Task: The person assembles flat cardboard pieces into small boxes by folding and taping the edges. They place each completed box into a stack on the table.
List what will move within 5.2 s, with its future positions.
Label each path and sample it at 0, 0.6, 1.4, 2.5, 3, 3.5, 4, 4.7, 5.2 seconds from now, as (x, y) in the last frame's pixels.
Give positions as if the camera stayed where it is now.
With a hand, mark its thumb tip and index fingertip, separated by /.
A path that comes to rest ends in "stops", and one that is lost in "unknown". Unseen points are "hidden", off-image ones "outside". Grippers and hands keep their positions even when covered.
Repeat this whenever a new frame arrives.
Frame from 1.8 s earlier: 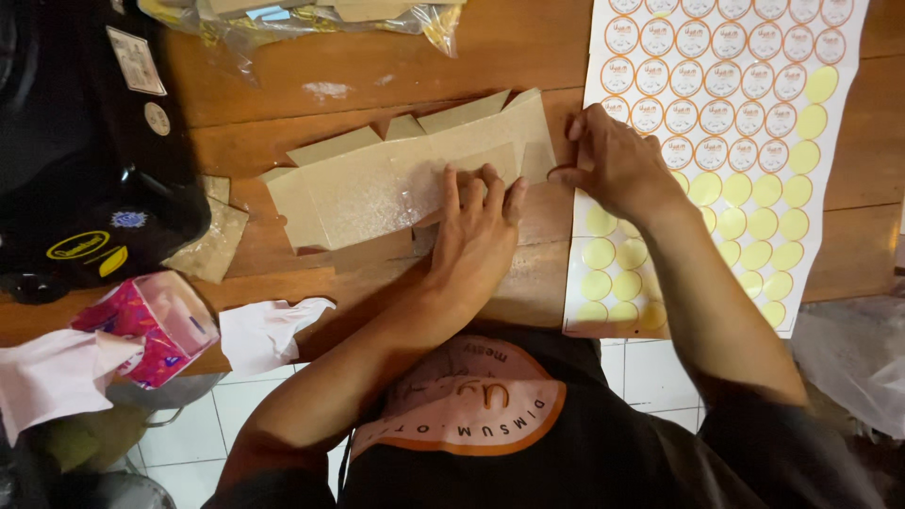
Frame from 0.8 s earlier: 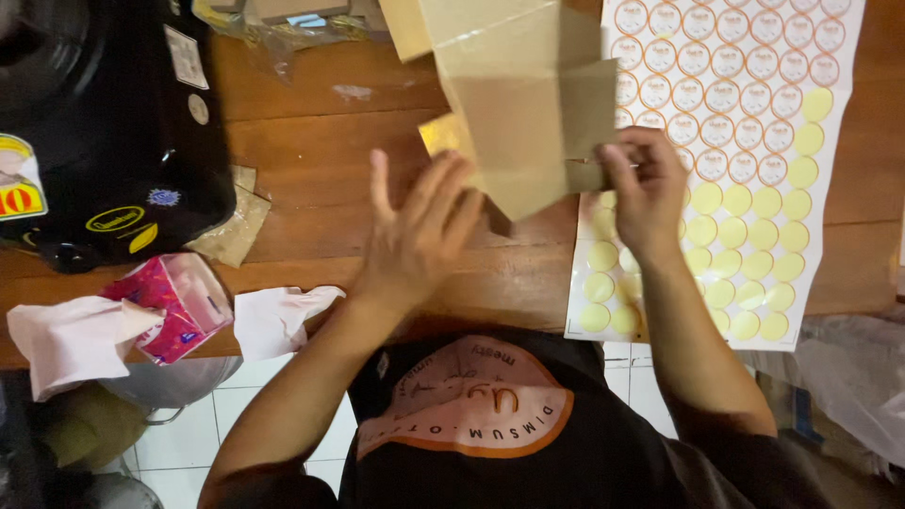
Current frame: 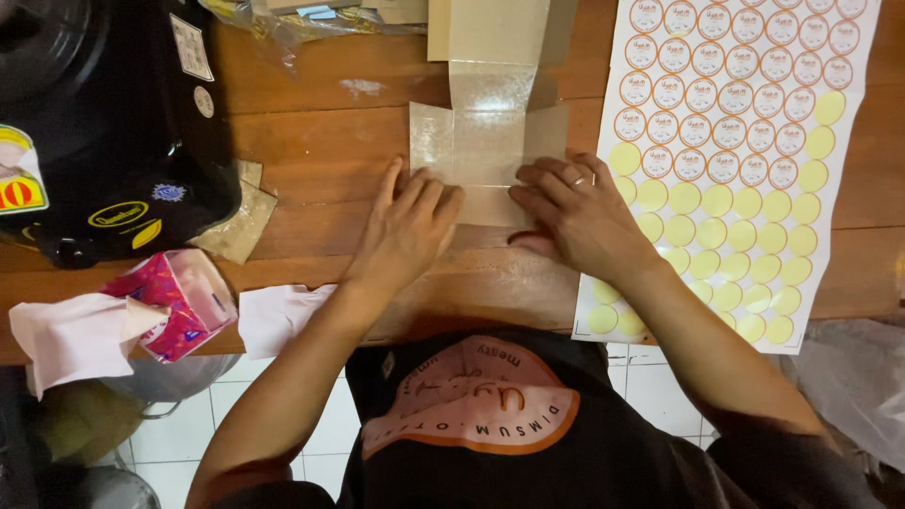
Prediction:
brown cardboard box blank: (492, 106) (497, 88) (498, 92) (470, 135) (456, 125) (484, 120) (481, 120) (491, 177) (507, 195)
left hand: (455, 215)/(457, 193) (479, 162)/(439, 125) (477, 194)/(478, 171) (411, 203)/(452, 200) (412, 218)/(426, 180) (453, 182)/(402, 167) (469, 189)/(393, 101) (425, 149)/(392, 113) (454, 159)/(449, 139)
right hand: (509, 239)/(514, 192) (520, 165)/(538, 139) (529, 192)/(544, 149) (544, 247)/(510, 193) (510, 199)/(496, 167) (507, 181)/(560, 164) (500, 191)/(564, 141) (574, 185)/(557, 178) (531, 169)/(561, 150)

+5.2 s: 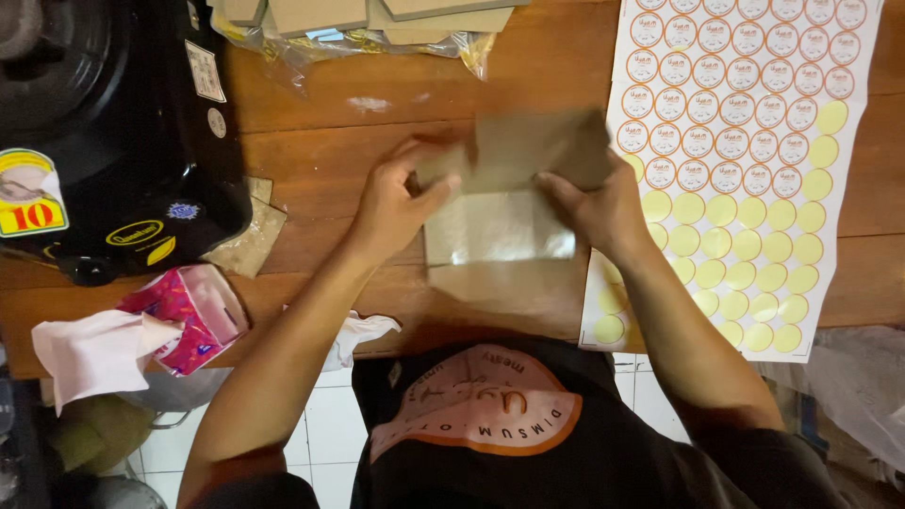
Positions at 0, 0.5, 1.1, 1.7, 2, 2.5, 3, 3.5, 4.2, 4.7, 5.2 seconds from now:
brown cardboard box blank: (512, 209) (509, 250) (495, 203) (493, 195) (495, 193) (489, 179) (488, 218) (495, 231) (497, 271) (504, 262) (527, 201)
left hand: (459, 175)/(454, 156) (453, 243)/(469, 237) (473, 207)/(425, 178) (497, 217)/(477, 173) (445, 172)/(390, 103) (432, 145)/(429, 86) (447, 166)/(449, 104) (446, 175)/(461, 142) (487, 232)/(482, 212) (472, 219)/(472, 187) (509, 147)/(487, 112)
right hand: (535, 183)/(564, 164) (542, 235)/(523, 225) (521, 215)/(565, 172) (497, 193)/(517, 185) (545, 187)/(571, 128) (531, 151)/(532, 95) (524, 169)/(518, 110) (515, 163)/(518, 141) (491, 224)/(481, 185) (535, 220)/(563, 161) (580, 149)/(605, 134)

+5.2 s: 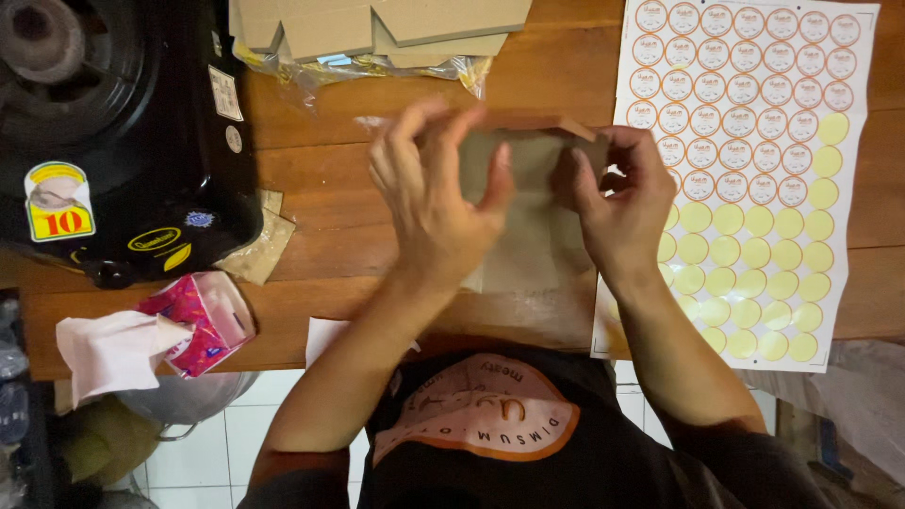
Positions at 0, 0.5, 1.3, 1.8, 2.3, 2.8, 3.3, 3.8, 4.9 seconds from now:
brown cardboard box blank: (526, 205) (526, 167) (484, 149) (488, 151) (490, 162) (477, 148) (476, 165) (459, 139) (522, 164)
left hand: (502, 146)/(480, 113) (542, 159)/(534, 147) (551, 176)/(539, 164) (542, 191)/(536, 188) (555, 197)/(546, 197) (540, 197)/(530, 185) (527, 194)/(480, 240) (521, 180)/(524, 176) (468, 175)/(466, 162)
right hand: (577, 153)/(600, 138) (603, 151)/(606, 143) (562, 154)/(571, 148) (555, 172)/(570, 164) (564, 177)/(578, 173) (561, 198)/(549, 181) (574, 186)/(569, 184) (536, 187)/(535, 147) (599, 102)/(599, 79)

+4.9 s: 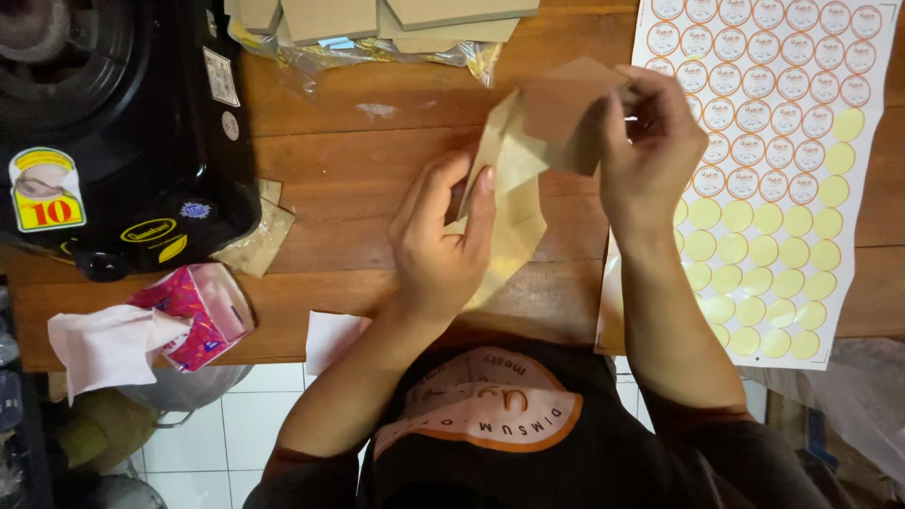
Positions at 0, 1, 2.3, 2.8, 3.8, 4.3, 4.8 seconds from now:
brown cardboard box blank: (534, 163) (532, 147) (546, 138) (549, 139) (552, 147) (542, 145) (482, 162)
left hand: (481, 176)/(479, 161) (471, 166)/(471, 140) (497, 172)/(493, 153) (495, 165)/(495, 156) (520, 156)/(510, 116) (498, 171)/(490, 99) (400, 132)/(384, 73)
right hand: (616, 99)/(618, 74) (554, 166)/(557, 153) (531, 173)/(536, 170) (525, 171)/(531, 172) (525, 153)/(539, 170) (516, 167)/(525, 189) (584, 177)/(582, 168)

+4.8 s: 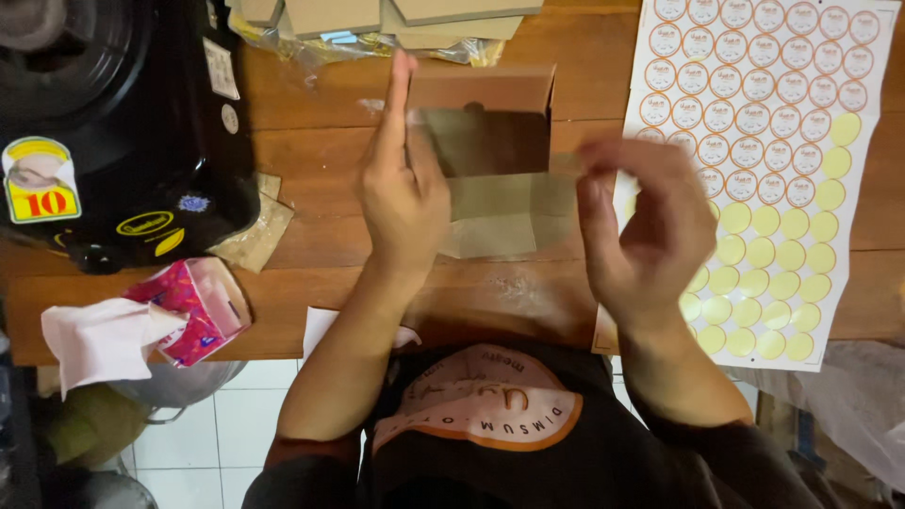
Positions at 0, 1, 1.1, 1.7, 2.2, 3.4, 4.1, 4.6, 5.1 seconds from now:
brown cardboard box blank: (488, 158) (522, 130) (519, 127) (524, 128) (518, 99) (500, 100) (485, 111) (501, 97) (486, 100)
left hand: (405, 127)/(392, 66) (446, 120)/(442, 95) (445, 119)/(442, 105) (472, 136)/(474, 110) (539, 156)/(535, 143) (549, 160)/(538, 141) (542, 163)/(543, 152) (545, 158)/(541, 140) (530, 145)/(527, 139)
right hand: (593, 174)/(591, 166) (593, 133)/(610, 105) (596, 128)/(607, 97) (556, 143)/(568, 129) (560, 145)/(558, 142) (550, 157)/(558, 156) (560, 156)/(567, 154) (560, 151)/(566, 148) (555, 156)/(566, 146)

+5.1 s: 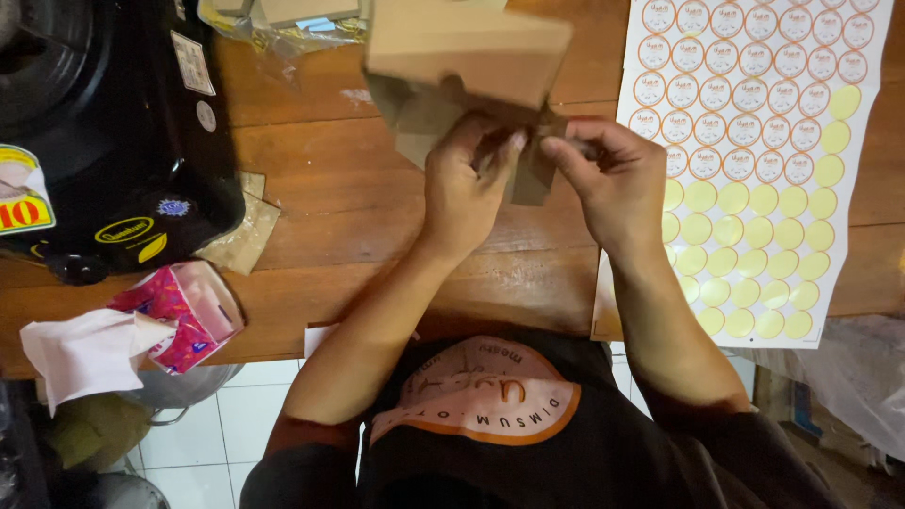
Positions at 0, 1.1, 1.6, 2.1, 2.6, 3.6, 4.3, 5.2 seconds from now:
brown cardboard box blank: (470, 88) (467, 91) (482, 89) (476, 90) (477, 91) (469, 80) (530, 82) (486, 74)
left hand: (517, 134)/(515, 127) (518, 138)/(519, 118) (518, 145)/(518, 129) (523, 139)/(517, 119) (524, 145)/(519, 130) (518, 139)/(525, 94) (525, 177)/(508, 186) (523, 128)/(516, 139)
right hand: (545, 145)/(555, 133) (540, 136)/(547, 137) (540, 145)/(548, 146) (537, 141)/(544, 148) (537, 144)/(548, 150) (528, 133)/(534, 110) (577, 113)/(591, 131) (533, 140)/(535, 139)

